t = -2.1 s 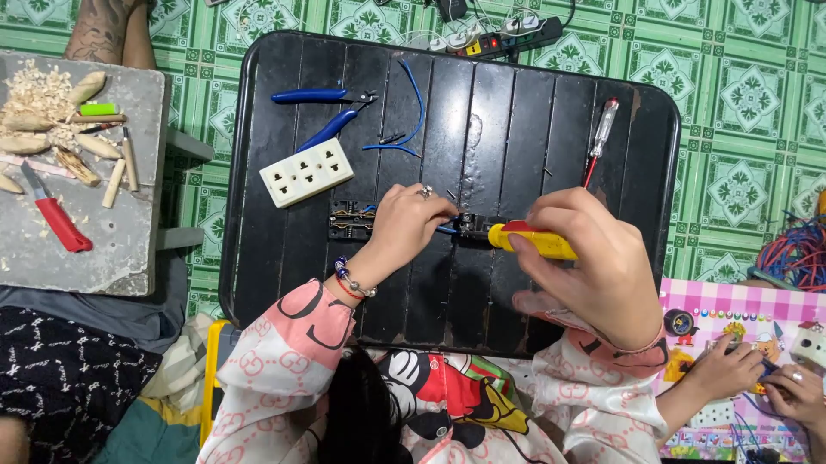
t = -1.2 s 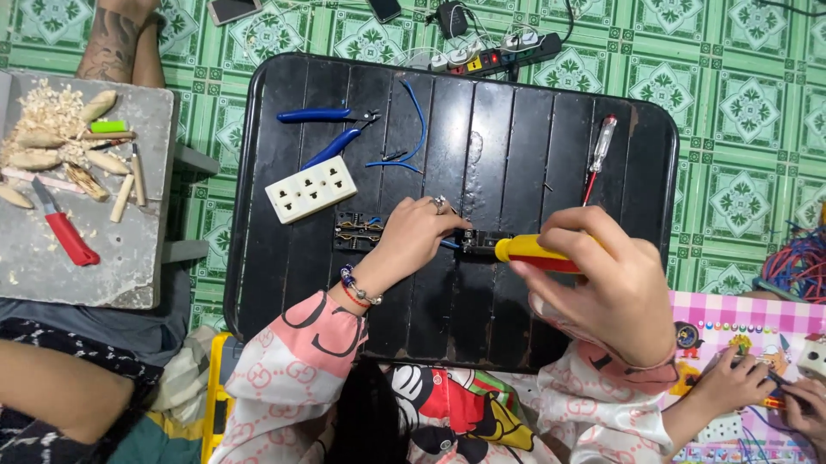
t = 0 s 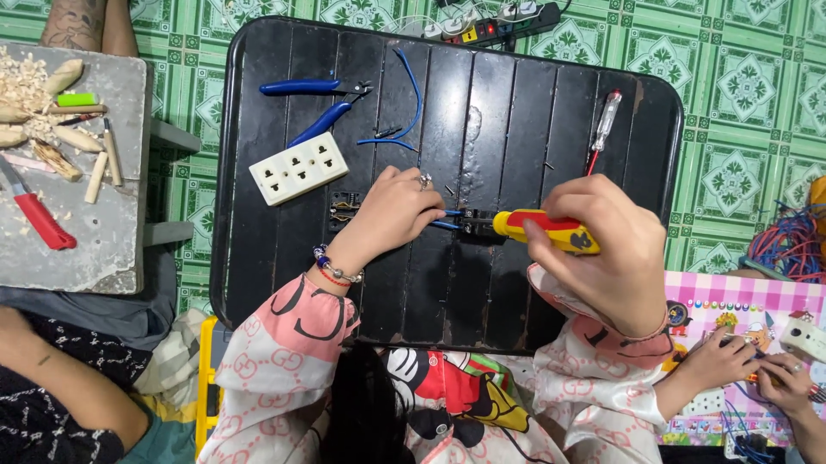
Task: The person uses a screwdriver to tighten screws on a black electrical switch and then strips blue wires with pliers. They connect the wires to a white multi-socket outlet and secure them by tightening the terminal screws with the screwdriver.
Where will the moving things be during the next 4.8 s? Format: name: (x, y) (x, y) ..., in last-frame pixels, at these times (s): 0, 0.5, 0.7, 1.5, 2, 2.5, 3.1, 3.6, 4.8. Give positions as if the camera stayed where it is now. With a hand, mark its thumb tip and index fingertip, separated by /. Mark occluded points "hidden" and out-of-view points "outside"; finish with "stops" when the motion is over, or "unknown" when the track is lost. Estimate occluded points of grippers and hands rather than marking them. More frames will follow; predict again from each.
yellow and red screwdriver: (529, 226) (536, 227) (536, 224) (535, 211) (532, 218) (527, 220) (532, 242) (524, 239) (524, 246)
left hand: (439, 212)/(436, 211) (440, 211)/(437, 210) (441, 210)/(439, 207) (443, 212)/(442, 209) (464, 236)/(468, 199) (453, 236)/(460, 207) (455, 242)/(464, 207) (454, 235)/(464, 208) (452, 235)/(462, 206)
right hand: (532, 225)/(551, 210) (544, 229)/(566, 219) (548, 226)/(570, 216) (553, 224)/(572, 200) (539, 222)/(567, 208) (536, 235)/(554, 204) (547, 255)/(578, 240) (536, 254)/(557, 235) (539, 279)/(555, 231)

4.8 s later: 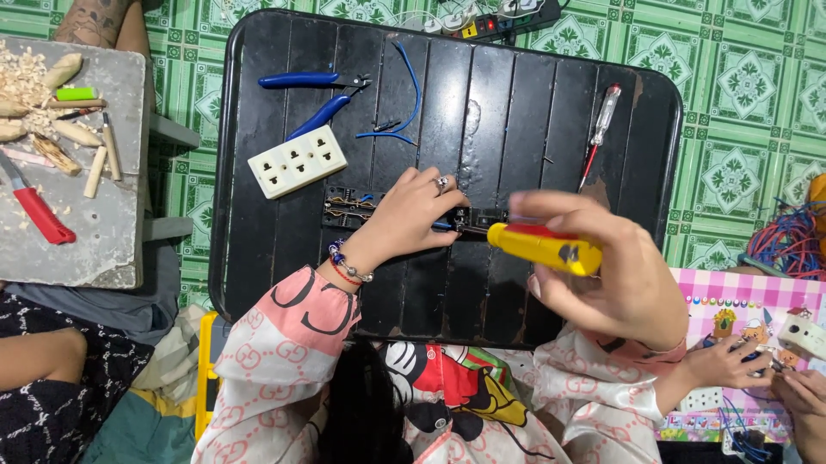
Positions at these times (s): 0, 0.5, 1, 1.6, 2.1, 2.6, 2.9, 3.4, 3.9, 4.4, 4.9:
yellow and red screwdriver: (524, 241) (516, 232) (519, 240) (526, 246) (522, 247) (518, 241) (519, 234) (522, 233) (521, 232) (520, 220) (537, 220)
right hand: (539, 274)/(556, 226) (497, 252)/(554, 194) (506, 256)/(549, 230) (539, 280)/(559, 235) (529, 281)/(542, 248) (525, 269)/(528, 235) (511, 261)/(533, 221) (505, 246)/(526, 208) (522, 256)/(550, 217) (518, 206)/(565, 192) (560, 207)/(602, 197)

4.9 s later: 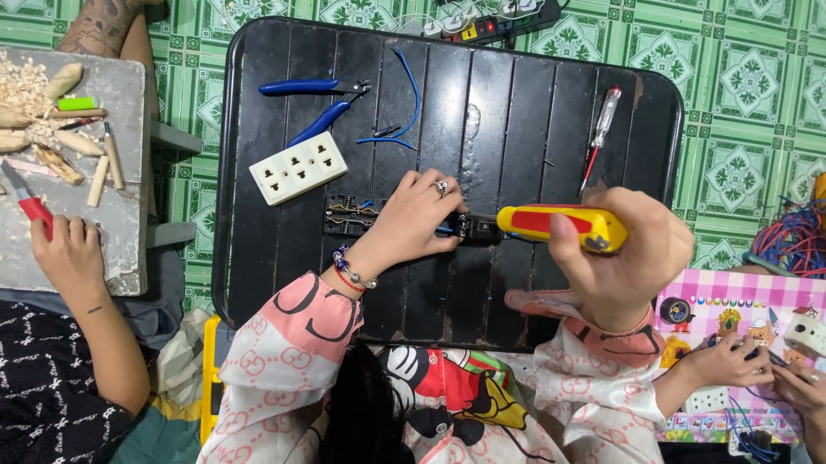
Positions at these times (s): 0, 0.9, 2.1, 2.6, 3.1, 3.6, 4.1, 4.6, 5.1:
yellow and red screwdriver: (537, 223) (512, 237) (524, 217) (532, 231) (540, 240) (515, 236) (521, 233) (527, 208) (521, 222)
right hand: (560, 210)/(602, 200) (525, 266)/(510, 241) (508, 219)/(558, 183) (525, 272)/(570, 200) (545, 281)/(584, 220) (503, 268)/(531, 224) (531, 264)/(539, 222) (517, 234)/(559, 167) (519, 251)/(549, 192)

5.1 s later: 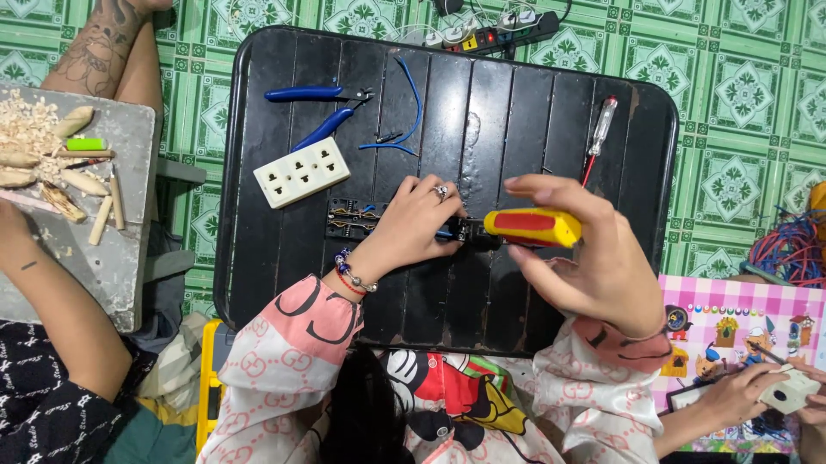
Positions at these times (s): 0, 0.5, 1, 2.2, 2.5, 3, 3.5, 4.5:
yellow and red screwdriver: (519, 226) (514, 229) (519, 218) (521, 228) (517, 223) (515, 226) (635, 195) (530, 173)
black electrical switch with wiring: (478, 233) (474, 231) (477, 231) (477, 230) (475, 230) (474, 230) (491, 229) (502, 227)
left hand: (454, 241)/(459, 213) (456, 242)/(459, 212) (457, 242)/(458, 212) (458, 241)/(459, 211) (456, 241)/(459, 211) (457, 240)/(459, 210) (464, 237)/(465, 210) (390, 150)/(382, 149)
right hand: (518, 254)/(546, 196) (515, 257)/(539, 205) (499, 235)/(557, 180) (538, 259)/(536, 195) (510, 258)/(533, 202) (496, 237)/(542, 208) (688, 219)/(762, 192) (549, 203)/(563, 179)

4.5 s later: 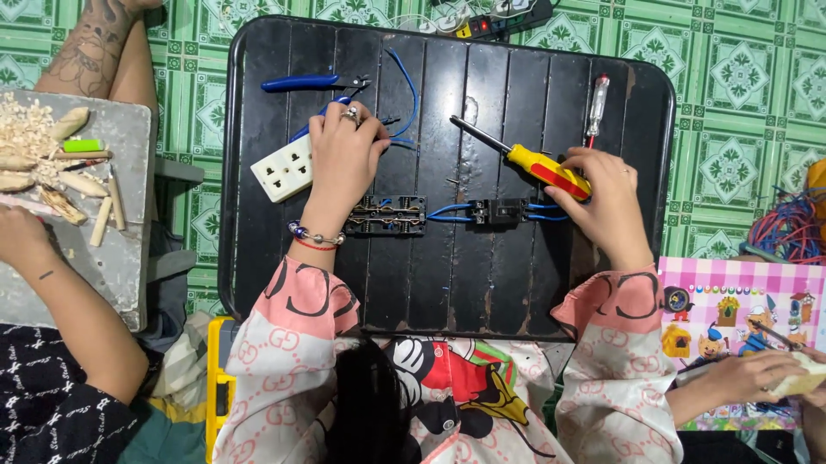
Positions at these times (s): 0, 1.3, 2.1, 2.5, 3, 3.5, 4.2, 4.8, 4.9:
blue-handled cutting pliers: (323, 94) (299, 88) (470, 157) (492, 172) (458, 177) (450, 180) (442, 199) (447, 193) (449, 192)
short blue wire: (391, 143) hidden (418, 178) (431, 152) (422, 145) (426, 146) (403, 142) (419, 144) (419, 145)
left hand: (388, 142)/(380, 141) (290, 85)/(297, 82) (408, 154)/(421, 149) (427, 160)/(430, 152) (418, 148)/(425, 142) (425, 153)/(429, 148) (404, 138)/(396, 136) (423, 154)/(421, 142) (423, 156)/(419, 142)
right hand: (549, 190)/(562, 165) (434, 198)/(436, 193) (471, 173)/(460, 162) (519, 173)/(502, 194) (472, 182)/(461, 168) (460, 188)/(443, 171) (453, 196)/(422, 186) (458, 194)/(428, 185) (461, 192)/(431, 185)

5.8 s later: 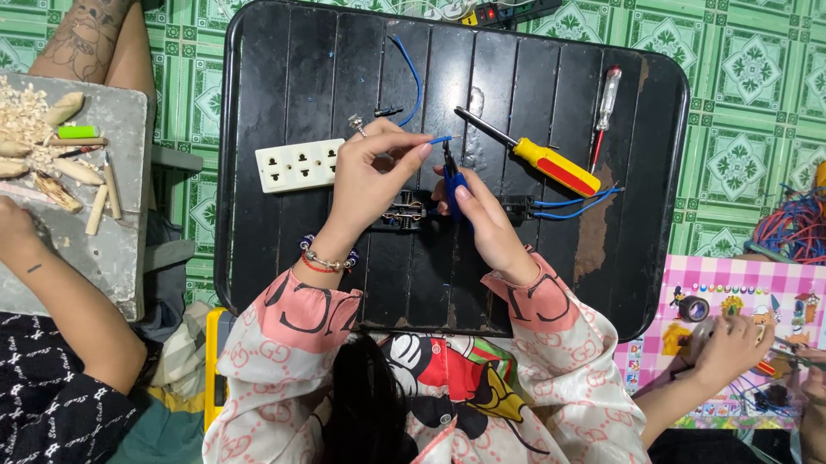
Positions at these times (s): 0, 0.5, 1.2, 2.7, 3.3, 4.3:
blue-handled cutting pliers: (453, 182) (454, 182) (455, 182) (453, 190) (440, 190) (459, 270)
short blue wire: (432, 142) (415, 149) (413, 148) (433, 145) (424, 149) (358, 120)
left hand: (427, 147)/(429, 137) (426, 144)/(430, 136) (424, 141)/(429, 136) (423, 142)/(427, 143) (419, 144)/(418, 146) (359, 125)/(358, 120)
right hand: (462, 187)/(437, 171) (463, 185)/(438, 171) (462, 184)/(439, 171) (461, 187)/(437, 193) (442, 166)/(433, 198) (455, 257)/(439, 262)

